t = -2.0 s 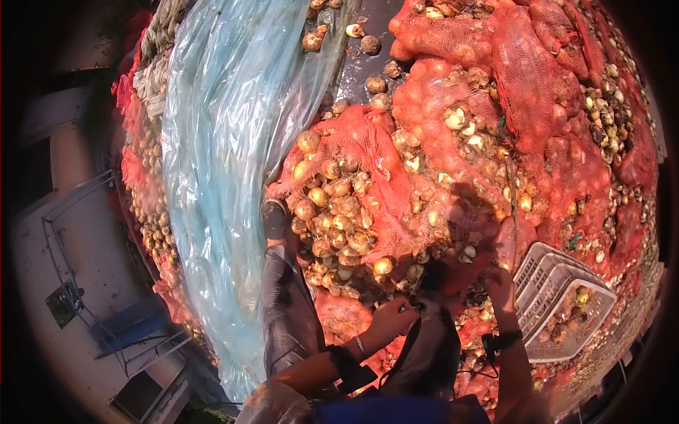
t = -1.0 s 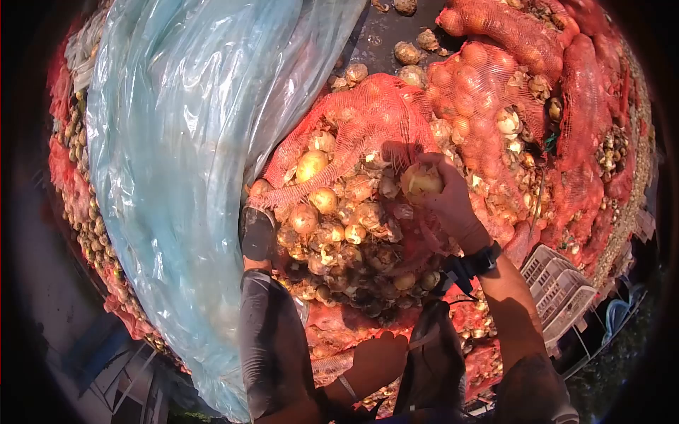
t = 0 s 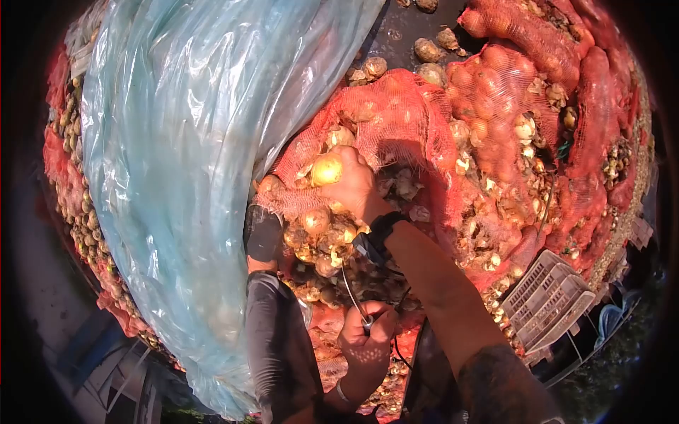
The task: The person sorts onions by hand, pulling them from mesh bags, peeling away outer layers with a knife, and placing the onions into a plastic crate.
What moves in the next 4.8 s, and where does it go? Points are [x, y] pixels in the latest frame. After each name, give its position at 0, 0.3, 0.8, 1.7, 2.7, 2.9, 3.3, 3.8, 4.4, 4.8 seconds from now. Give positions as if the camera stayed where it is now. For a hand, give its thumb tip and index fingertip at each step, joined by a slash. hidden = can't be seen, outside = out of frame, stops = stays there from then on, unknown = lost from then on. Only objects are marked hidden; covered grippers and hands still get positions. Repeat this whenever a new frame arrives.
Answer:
small curved knife: [353, 297] [392, 301] [405, 296] [322, 285] [355, 284] [334, 287] [379, 285] [408, 286] [419, 286] [404, 286]
smooth yellow onion: [327, 170] [489, 236] hidden hidden hidden hidden hidden hidden hidden hidden
golden yellow onion: [337, 199] [337, 199] [337, 199] [337, 199] [337, 199] [338, 182] [502, 272] hidden hidden hidden
left hand: [390, 314]/[388, 312] [421, 316]/[418, 315] [430, 311]/[426, 309] [360, 299]/[358, 296] [394, 299]/[389, 297] [366, 294]/[364, 291] [410, 300]/[410, 299] [427, 303]/[424, 300] [436, 301]/[434, 298] [424, 301]/[422, 298]
right hand: [329, 190]/[340, 154] [483, 255]/[500, 226] [518, 275]/[520, 265] [333, 163]/[338, 146] [382, 228]/[373, 207] [338, 205]/[326, 191] [496, 285]/[514, 256] [488, 299]/[494, 293] [524, 336]/[536, 328] [445, 293]/[458, 283]

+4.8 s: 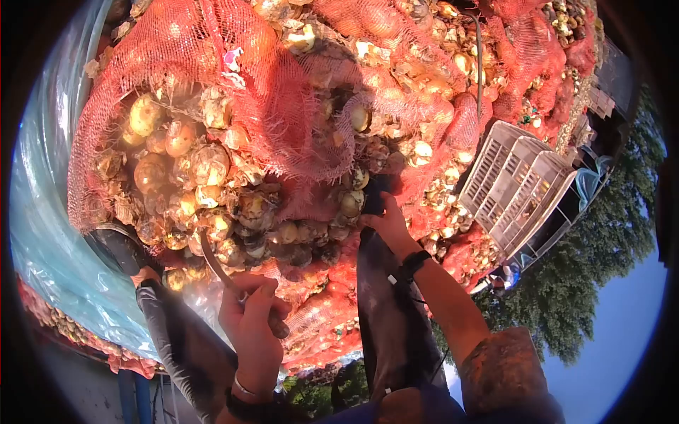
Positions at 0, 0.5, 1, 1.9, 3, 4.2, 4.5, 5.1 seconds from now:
small curved knife: [223, 276] [235, 278] [170, 299] [185, 296] [161, 299] [203, 277] [214, 277] [170, 282]
pale yellow onion: [145, 114] [145, 114] [145, 114] [145, 114] [314, 209] hidden hidden hidden
shiny yellow-orange onion: hidden hidden hidden hidden hidden hidden outside [287, 8]
left hand: [269, 285]/[266, 279] [280, 290]/[274, 285] [206, 316]/[207, 312] [222, 320]/[222, 317] [201, 323]/[201, 318] [250, 308]/[246, 293] [261, 304]/[255, 287] [206, 304]/[205, 299]
right hand: [363, 217]/[381, 195] [482, 248]/[498, 220] [266, 164]/[256, 132] [535, 232]/[558, 218] [320, 229]/[317, 168] [269, 8]/outside [279, 18]/[270, 7] [181, 115]/[180, 102]

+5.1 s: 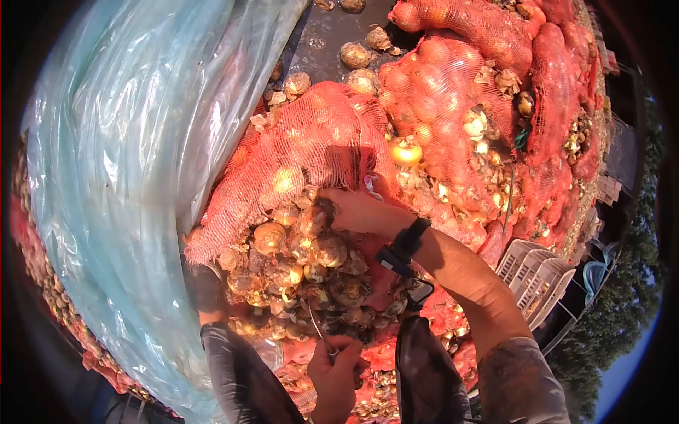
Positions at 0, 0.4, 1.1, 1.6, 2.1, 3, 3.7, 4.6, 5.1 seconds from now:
small curved knife: [318, 329] [313, 330] [322, 334] [306, 341] [351, 332] [328, 335] [365, 330] [289, 331] [291, 326]
torn red mesh onion bag: [308, 140] [306, 128] [312, 130] [306, 127] [341, 147] [313, 153] [314, 172] [291, 113] [314, 136]
left hand: [354, 346]/[350, 343] [348, 350]/[346, 346] [353, 352]/[351, 350] [341, 356]/[338, 353] [379, 352]/[377, 349] [358, 345]/[354, 343] [390, 344]/[384, 343] [324, 350]/[322, 347] [326, 346]/[323, 343]
right hand: [338, 212]/[333, 199] [330, 131]/[333, 127] [358, 160]/[358, 153] [327, 141]/[324, 130] [500, 275]/[504, 239] [356, 182]/[360, 163] [562, 299]/[570, 292] [267, 136]/[271, 134] [319, 194]/[319, 165]

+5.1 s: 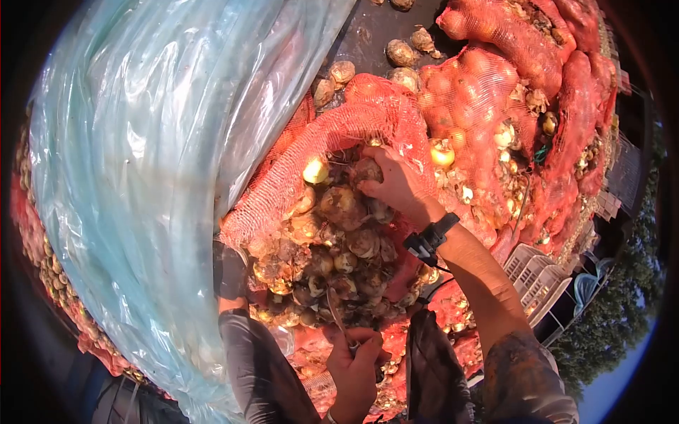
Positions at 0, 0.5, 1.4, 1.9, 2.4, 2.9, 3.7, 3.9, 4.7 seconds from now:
small curved knife: [339, 318] [358, 320] [363, 322] [373, 321] [407, 322] [392, 309] [370, 309] [377, 310] [377, 312]
large onion with ragged skin: [366, 173] [381, 175] [387, 172] [411, 221] [528, 273] hidden hidden hidden hidden
left hand: [375, 337]/[371, 334] [390, 337]/[387, 334] [393, 336]/[390, 334] [403, 335]/[399, 335] [430, 336]/[425, 333] [416, 330]/[413, 326] [398, 333]/[392, 327] [405, 335]/[401, 328] [402, 338]/[403, 333]
right hand: [367, 188]/[367, 159] [382, 181]/[390, 159] [386, 178]/[389, 165] [433, 226]/[406, 193] [534, 281]/[536, 259] [531, 219]/[540, 205] [482, 195]/[492, 176] [446, 237]/[453, 219] [485, 180]/[490, 173]

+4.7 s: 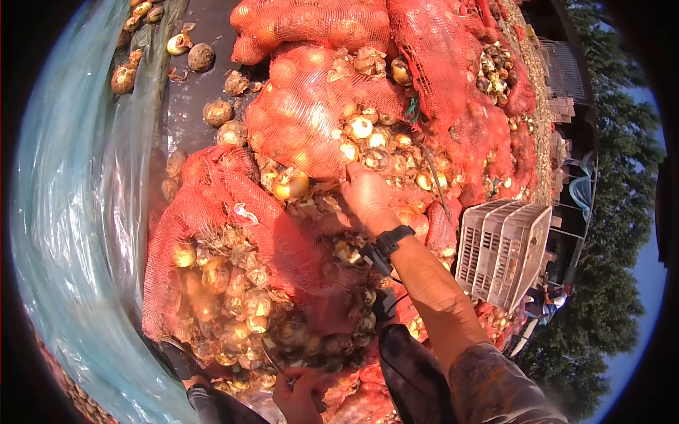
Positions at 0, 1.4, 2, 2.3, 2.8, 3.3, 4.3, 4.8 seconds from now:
brown papery onion: hidden hidden [377, 156] [467, 209] hidden hidden hidden hidden
left hand: [315, 383]/[316, 378] [315, 371]/[319, 372] [317, 373]/[313, 374] [323, 370]/[322, 367] [331, 367]/[323, 364] outside outside outside
right hand: [345, 184]/[351, 173] [354, 168]/[361, 180] [366, 171]/[382, 159] [467, 217]/[483, 206] [516, 356]/[516, 358] [490, 382]/[486, 378] [473, 390]/[473, 388] [487, 407]/[484, 407]

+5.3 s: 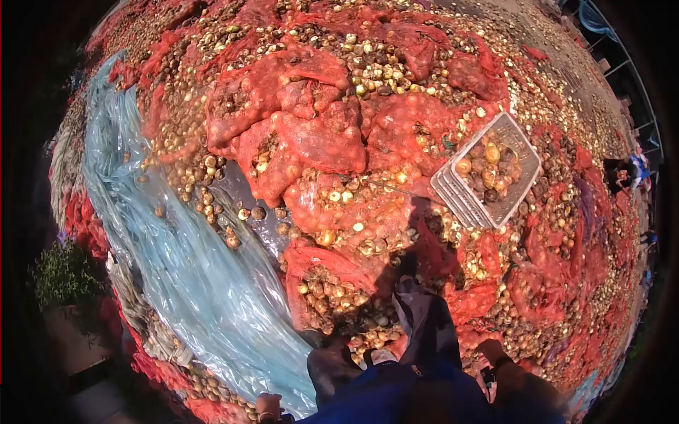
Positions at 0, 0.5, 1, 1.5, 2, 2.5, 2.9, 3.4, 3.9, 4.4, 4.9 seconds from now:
left hand: [281, 394]/[279, 397] [322, 379]/[314, 384] [305, 312]/[298, 313] [321, 189]/[316, 190] [397, 229]/[391, 233] [420, 177]/[417, 172] [429, 188]/[427, 185] [437, 184]/[435, 181] [458, 193]/[457, 189] [448, 198]/[447, 193] [476, 254]/[476, 248]
right hand: [477, 349]/[478, 351] [505, 299]/[503, 301] [502, 310]/[500, 311] [433, 370]/[431, 370] [445, 367]/[443, 364] [421, 375]/[424, 370] [442, 373]/[441, 371] [447, 369]/[443, 369] [437, 381]/[431, 383] [434, 393]/[425, 396] [427, 409]/[424, 407]

